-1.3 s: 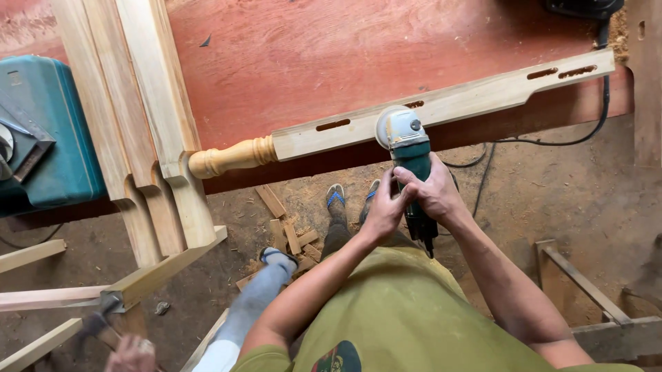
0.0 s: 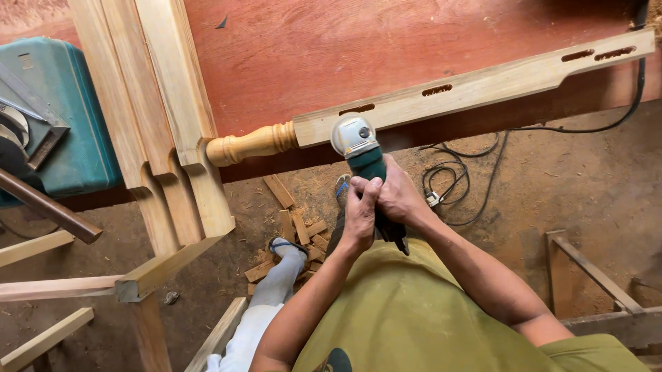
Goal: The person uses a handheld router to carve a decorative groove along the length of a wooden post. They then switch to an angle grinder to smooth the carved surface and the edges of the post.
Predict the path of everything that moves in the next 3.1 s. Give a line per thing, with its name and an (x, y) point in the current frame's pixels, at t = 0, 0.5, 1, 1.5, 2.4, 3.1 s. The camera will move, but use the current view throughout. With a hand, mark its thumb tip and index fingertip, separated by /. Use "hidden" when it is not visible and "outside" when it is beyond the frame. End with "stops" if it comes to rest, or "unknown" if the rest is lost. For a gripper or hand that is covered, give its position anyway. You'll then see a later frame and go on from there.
green angle grinder: (367, 167) (387, 151) (609, 150) outside (655, 55) (649, 34)
slotted wooden post with turned end: (414, 105) (414, 105) (414, 105) (422, 106) (433, 74) (389, 69)
left hand: (385, 176)/(380, 188) (411, 255)/(375, 195) (506, 227)/(535, 157) (430, 125)/(409, 96) (450, 125)/(395, 115) (418, 101)/(337, 91)
right hand: (353, 180)/(369, 165) (372, 157)/(382, 151) (627, 150)/(589, 141) outside (619, 81)/outside (615, 62)/outside

